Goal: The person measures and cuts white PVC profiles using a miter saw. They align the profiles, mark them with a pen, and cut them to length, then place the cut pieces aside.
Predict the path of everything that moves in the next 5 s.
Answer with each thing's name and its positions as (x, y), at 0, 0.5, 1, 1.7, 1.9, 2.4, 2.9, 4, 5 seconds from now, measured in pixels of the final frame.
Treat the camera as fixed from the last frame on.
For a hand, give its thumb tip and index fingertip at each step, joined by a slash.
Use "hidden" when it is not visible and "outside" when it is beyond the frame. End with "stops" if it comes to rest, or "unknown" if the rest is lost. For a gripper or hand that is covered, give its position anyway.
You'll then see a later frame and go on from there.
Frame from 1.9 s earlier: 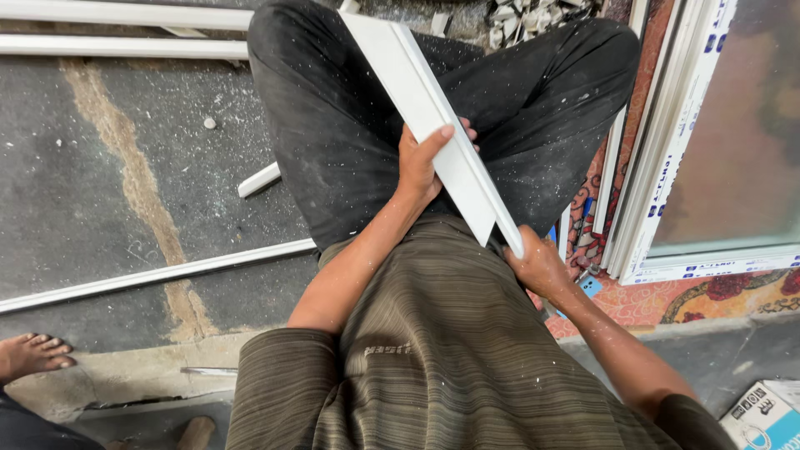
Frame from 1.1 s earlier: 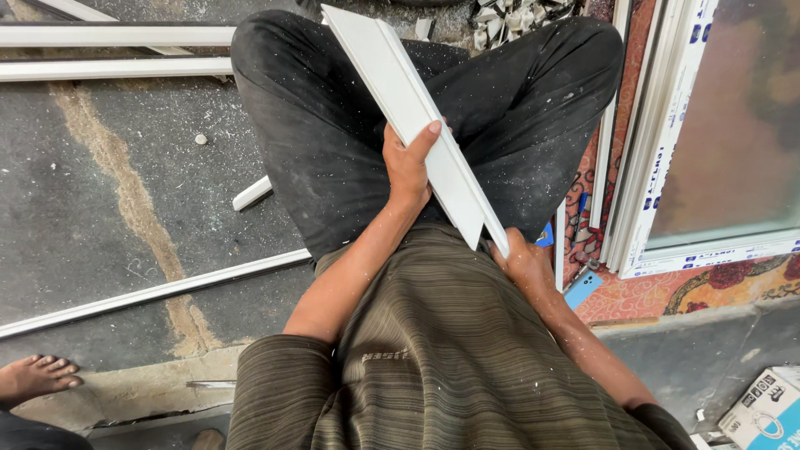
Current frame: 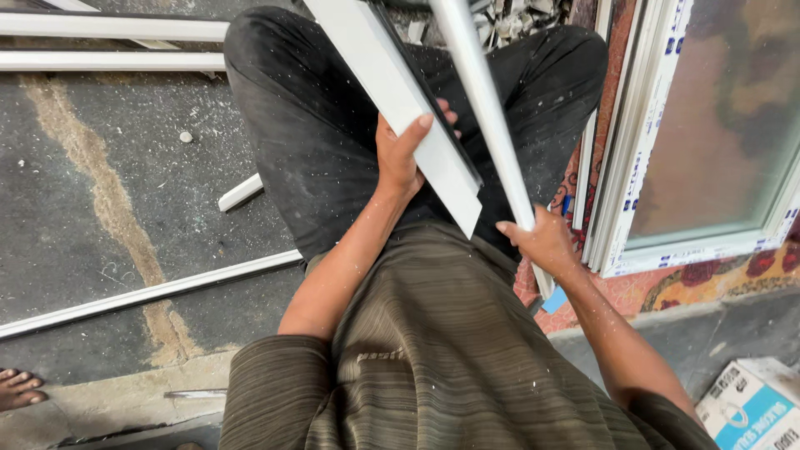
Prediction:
short wide white mitred PVC profile: (396, 103) (428, 97) (478, 149) stops
short narrow white PVC bead strip: (496, 140) (539, 147) (550, 119) (552, 63) (558, 57) (561, 54) (571, 55) (561, 156) (618, 164)
left hand: (428, 116)/(421, 96) (437, 103)/(387, 70) (605, 3)/outside outside outside outside outside (503, 150)/(504, 81) (523, 227)/(513, 203)
right hand: (501, 225)/(515, 220) (522, 228)/(526, 195) (521, 212)/(536, 164) (505, 167)/(512, 120) (512, 167)/(518, 123) (513, 161)/(523, 117) (529, 160)/(538, 115) (633, 188)/(648, 174) outside

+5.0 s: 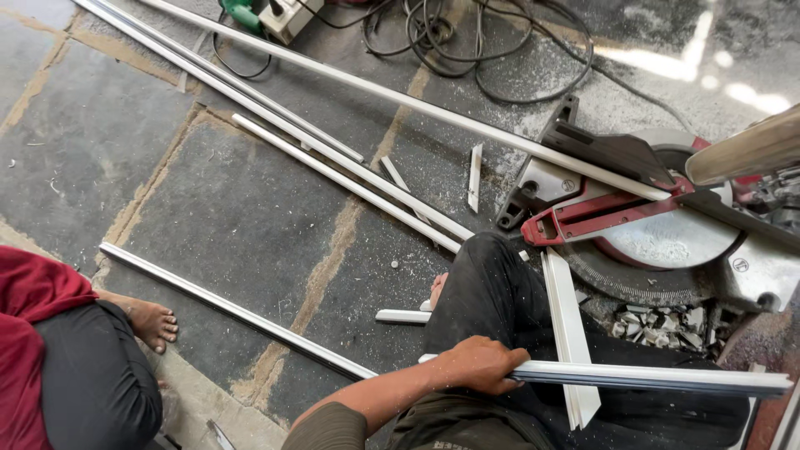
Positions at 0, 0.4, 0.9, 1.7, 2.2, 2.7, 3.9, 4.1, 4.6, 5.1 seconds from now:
short narrow white PVC bead strip: (606, 375) (590, 331) (603, 278) (613, 250) (608, 247) (603, 245) (599, 234) (575, 245) stops
left hand: (518, 386)/(518, 365) (505, 371)/(494, 343) (547, 343)/(545, 302) (604, 286)/(602, 256) (602, 280)/(598, 252) (599, 280)/(598, 249) (491, 286)/(509, 251) (459, 281)/(473, 253) (453, 229)/(454, 212) (447, 220)/(451, 198)
right hand: (727, 180)/(798, 162) (786, 287)/outside (654, 231)/(655, 221) (660, 179)/(665, 175) (654, 171)/(648, 176) (655, 171)/(637, 185) (699, 199)/(707, 185) (689, 222)/(682, 209) (716, 276)/(709, 273) (707, 290)/(699, 282)

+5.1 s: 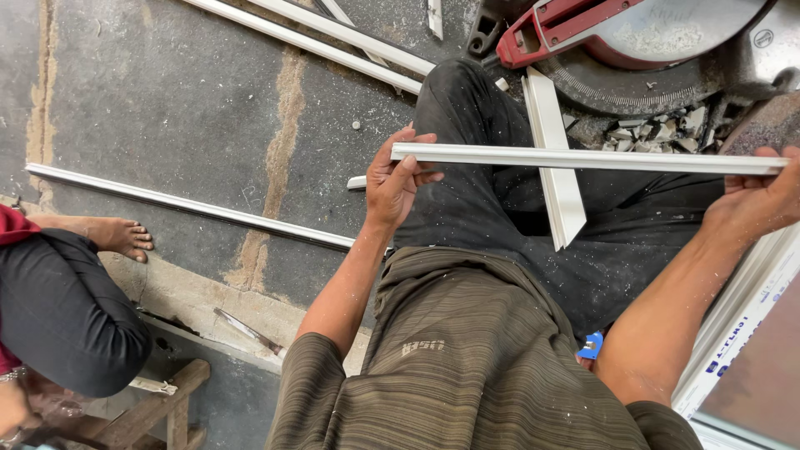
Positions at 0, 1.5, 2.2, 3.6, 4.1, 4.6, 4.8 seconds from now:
short narrow white PVC bead strip: (590, 159) outside outside outside outside outside outside
left hand: (410, 158)/(409, 129) (684, 384)/(709, 380) (687, 378)/(714, 375) (685, 372)/(711, 366) (676, 371)/(703, 364) (678, 362)/(708, 356) (679, 360)/(707, 354)
right hand: (796, 174)/(784, 163) outside outside outside (746, 440)/outside (715, 443)/outside (714, 440)/outside

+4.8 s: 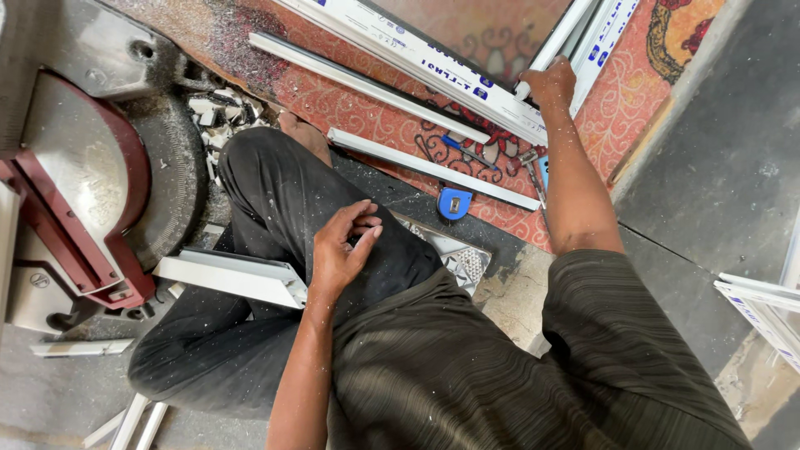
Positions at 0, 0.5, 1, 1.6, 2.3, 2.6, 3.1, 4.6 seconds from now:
short narrow white PVC bead strip: (569, 22) (572, 31) (571, 28) (567, 41) (567, 45) (568, 43) (575, 33) hidden
left hand: (375, 227)/(368, 201) (376, 225)/(369, 198) (377, 223)/(370, 196) (377, 223)/(369, 195) (380, 222)/(373, 195) (378, 220)/(372, 193) (379, 219)/(372, 193) (393, 217)/(386, 200)
right hand: (520, 77)/(543, 72) (531, 73)/(555, 68) (523, 78)/(591, 63) (533, 84)/(592, 54) (535, 73)/(553, 88) (544, 72)/(566, 69) (536, 65)/(553, 77) outside

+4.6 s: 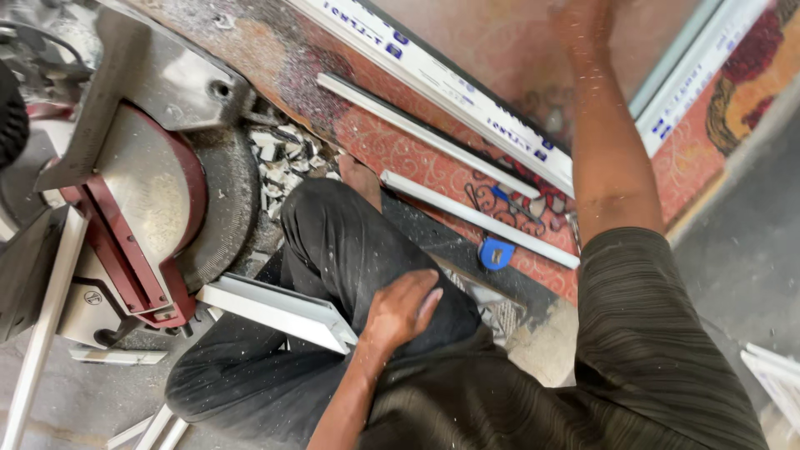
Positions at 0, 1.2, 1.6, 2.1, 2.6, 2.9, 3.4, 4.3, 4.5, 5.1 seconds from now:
short wide white mitred PVC profile: (278, 312) (278, 312) (278, 312) (278, 312) (278, 312) (278, 312) (278, 312) (270, 283) (283, 275) (286, 323)
short narrow white PVC bead strip: hidden (585, 124) (648, 167) (390, 226) stops
long narrow white PVC bead strip: (39, 350) (39, 350) (39, 350) (39, 350) (39, 350) (39, 350) (49, 331) (56, 316) (63, 325) (165, 373)
left hand: (435, 294)/(431, 278) (419, 284)/(410, 281) (386, 309)/(382, 299) (375, 357)/(373, 344) (378, 373)/(372, 364) (312, 382)/(302, 377) (147, 329)/(107, 334) (99, 277)/(58, 284) (135, 263)/(100, 265) (269, 318)/(245, 308)
right hand: (558, 35)/(577, 17) (601, 167)/(619, 153) (617, 145)/(654, 123) (489, 227)/(491, 206) (476, 227)/(477, 205) (460, 223)/(464, 206) (440, 217)/(449, 197) (316, 300)/(280, 273) (341, 281)/(296, 269) (322, 317)/(284, 317)

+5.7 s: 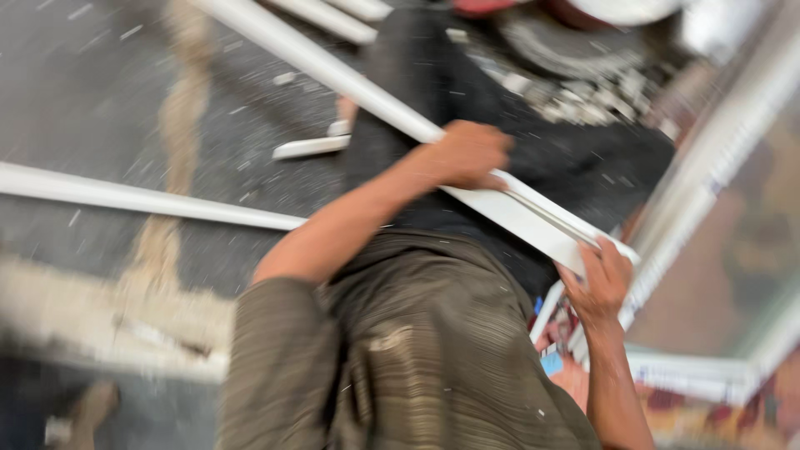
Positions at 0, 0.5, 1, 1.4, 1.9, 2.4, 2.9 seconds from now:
short wide white mitred PVC profile: (519, 219) (511, 231) (513, 235) (516, 234) (521, 228) (526, 201) (516, 198)
long narrow white PVC bead strip: (306, 56) (460, 121) (519, 129) (528, 123) (537, 117) (416, 51) (366, 12)
left hand: (504, 191)/(489, 172) (486, 193)/(469, 176) (481, 207)/(479, 172) (465, 223)/(496, 175) (472, 206)/(493, 179) (496, 211)/(483, 163) (497, 202)/(479, 160)
right hand: (561, 260)/(584, 243) (549, 273)/(614, 247) (543, 271)/(594, 248) (547, 266)/(600, 246) (563, 264)/(605, 241) (560, 243)/(601, 230) (563, 236)/(589, 226)

